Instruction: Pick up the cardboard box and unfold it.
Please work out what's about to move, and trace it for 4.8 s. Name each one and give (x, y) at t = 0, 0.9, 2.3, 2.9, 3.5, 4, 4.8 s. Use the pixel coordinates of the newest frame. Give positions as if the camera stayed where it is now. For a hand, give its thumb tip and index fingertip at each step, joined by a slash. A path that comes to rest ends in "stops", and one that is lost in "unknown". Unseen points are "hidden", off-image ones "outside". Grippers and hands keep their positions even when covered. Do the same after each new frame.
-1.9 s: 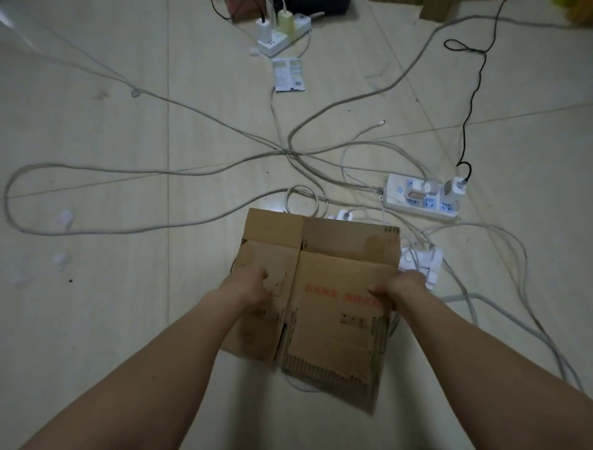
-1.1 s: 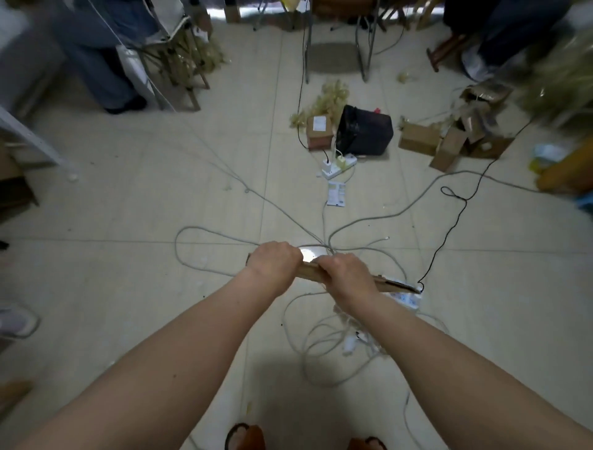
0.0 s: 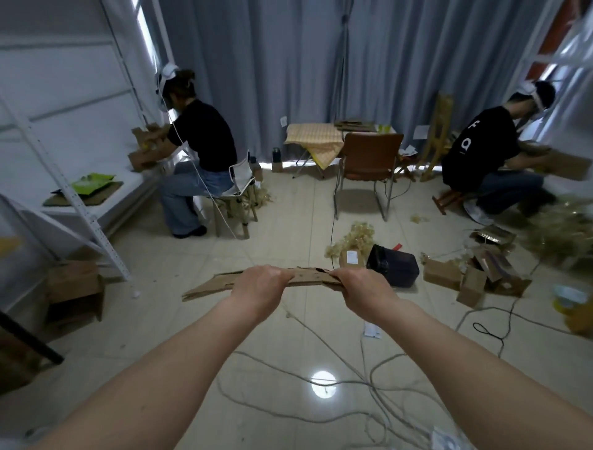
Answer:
brown cardboard box: (301, 277) (301, 160) (304, 115) (312, 101) (333, 93) (339, 93) (359, 94)
left hand: (274, 276)/(292, 272) (284, 152)/(301, 149) (298, 105)/(298, 105) (313, 94)/(312, 96) (332, 85)/(337, 90) (345, 81)/(346, 89) (359, 91)/(359, 95)
right hand: (346, 281)/(333, 280) (320, 160)/(315, 162) (321, 113)/(320, 113) (315, 99)/(316, 101) (337, 88)/(335, 88) (344, 88)/(343, 88) (356, 89)/(356, 90)

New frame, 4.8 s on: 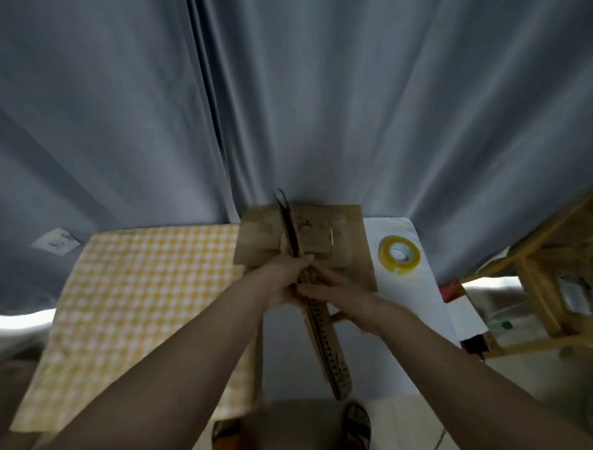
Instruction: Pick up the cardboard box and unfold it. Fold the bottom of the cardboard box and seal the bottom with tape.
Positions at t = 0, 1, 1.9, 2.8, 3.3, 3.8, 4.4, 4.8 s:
brown cardboard box: (315, 302) (338, 388) (324, 373) (324, 370) (324, 377) (327, 391) (323, 374) (321, 373)
left hand: (314, 258)/(316, 271) (306, 350)/(315, 347) (278, 338)/(278, 316) (263, 370)/(266, 331) (289, 385)/(291, 347) (307, 397)/(286, 351) (311, 389)/(294, 349) (313, 397)/(301, 362)
right hand: (294, 285)/(297, 261) (357, 364)/(348, 379) (351, 369)/(355, 369) (374, 336)/(370, 333) (377, 333)/(391, 312) (360, 390)/(367, 389) (348, 374)/(346, 364) (337, 326)/(350, 284)

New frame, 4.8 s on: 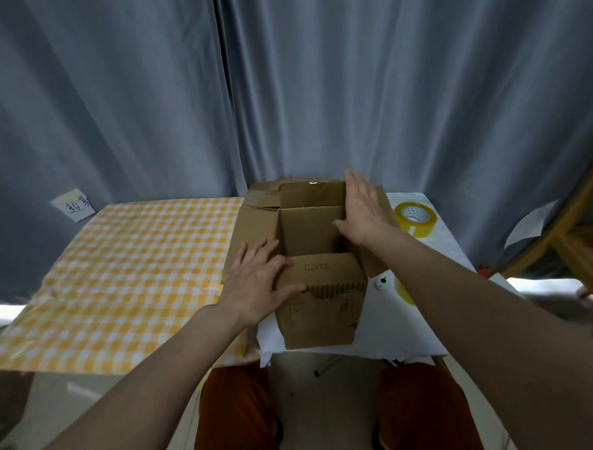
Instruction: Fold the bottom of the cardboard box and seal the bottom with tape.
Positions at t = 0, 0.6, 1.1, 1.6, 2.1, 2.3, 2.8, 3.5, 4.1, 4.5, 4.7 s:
brown cardboard box: (317, 269) (317, 265) (321, 270) (322, 270) (320, 271) (320, 272) (312, 282) (324, 278) (323, 271) (330, 271) (332, 269)
yellow tape roll: (404, 291) (404, 291) (404, 291) (404, 291) (404, 291) (404, 291) (404, 291) (404, 291) (404, 291) (465, 275) (467, 272)
left hand: (305, 282)/(294, 258) (306, 279)/(282, 248) (321, 284)/(301, 236) (315, 279)/(309, 245) (318, 280)/(304, 247) (335, 294)/(308, 256) (311, 291)/(303, 230) (333, 284)/(291, 229) (383, 279)/(374, 236) (389, 283)/(375, 236) (389, 283)/(375, 236)
right hand: (335, 220)/(348, 168) (315, 253)/(326, 230) (314, 252)/(324, 229) (377, 198)/(382, 196) (336, 259)/(356, 234) (344, 252)/(360, 239) (354, 244)/(372, 227) (356, 242)/(367, 225) (409, 262)/(408, 252) (425, 302)/(424, 285) (431, 298)/(424, 285)

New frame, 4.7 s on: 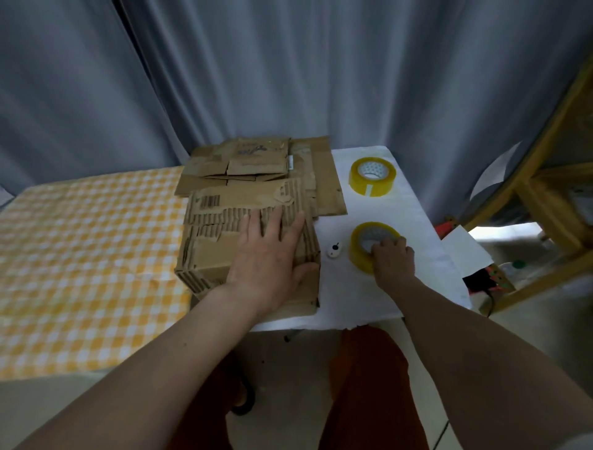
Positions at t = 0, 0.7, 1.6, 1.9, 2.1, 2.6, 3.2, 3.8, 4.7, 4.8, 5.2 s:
brown cardboard box: (250, 246) (254, 254) stops
yellow tape roll: (374, 247) (283, 165) (175, 211) (171, 215) (175, 217) (171, 205) (174, 197) (155, 192) stops
left hand: (317, 256)/(301, 202) (283, 231)/(271, 194) (219, 206)/(214, 193) (217, 211)/(208, 213) (218, 217)/(210, 213) (198, 194)/(198, 201) (169, 216)/(174, 220) (156, 233)/(158, 228) (187, 226)/(165, 236) (194, 239)/(173, 253) (198, 235)/(193, 191)
right hand: (380, 261)/(375, 248) (318, 201)/(319, 188) (262, 223)/(256, 209) (259, 223)/(250, 207) (256, 223)/(248, 207) (268, 221)/(251, 155) (267, 194)/(264, 165) (248, 180)/(253, 168) (234, 187)/(244, 181) stops

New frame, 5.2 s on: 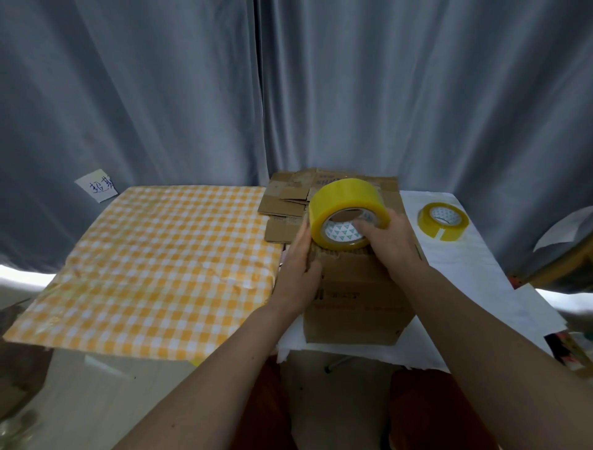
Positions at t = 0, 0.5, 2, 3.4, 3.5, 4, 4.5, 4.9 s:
brown cardboard box: (354, 280) (354, 280) (358, 277) (364, 274) (363, 274) (367, 271) stops
yellow tape roll: (347, 214) (349, 213) (376, 213) (418, 209) (430, 206) (457, 218) (442, 235) (437, 249)
left hand: (322, 254)/(319, 215) (337, 283)/(316, 217) (307, 239)/(303, 198) (364, 282)/(323, 217) (360, 281)/(320, 216) (362, 281)/(322, 217) (361, 281)/(321, 218) (371, 277)/(334, 220)
right hand: (355, 218)/(362, 214) (362, 212)/(378, 210) (395, 212)/(406, 210) (441, 213)/(443, 196) (459, 209)/(461, 184) (492, 217)/(496, 194) (468, 234)/(476, 216) (456, 250)/(463, 236)

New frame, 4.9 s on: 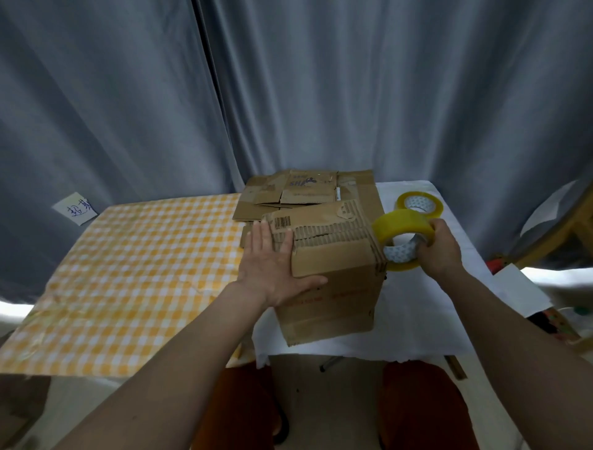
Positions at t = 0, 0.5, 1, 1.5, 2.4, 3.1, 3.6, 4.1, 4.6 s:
brown cardboard box: (326, 269) (316, 270) (299, 251) (296, 248) (303, 243) (300, 250) (291, 250) stops
yellow tape roll: (403, 239) (415, 267) (329, 298) (313, 299) (313, 299) (322, 301) (326, 302) (330, 317) (324, 323)
small white oval cutter: hidden hidden (384, 279) (384, 279) hidden (365, 275) (313, 252) (310, 247) (318, 255)
left hand: (326, 277)/(289, 222) (393, 285)/(360, 227) (277, 277)/(318, 234) (277, 269)/(276, 242) (284, 272)/(274, 249) (293, 268)/(272, 246) (314, 270)/(294, 272) (313, 280)/(311, 278) (309, 282)/(311, 286)
right hand: (417, 240)/(424, 224) (425, 281)/(426, 258) (346, 321)/(333, 298) (370, 299)/(364, 291) (375, 292)/(384, 284) (364, 274)/(355, 264) (311, 248)/(315, 252) (309, 244)/(312, 248) (321, 256)/(317, 252)

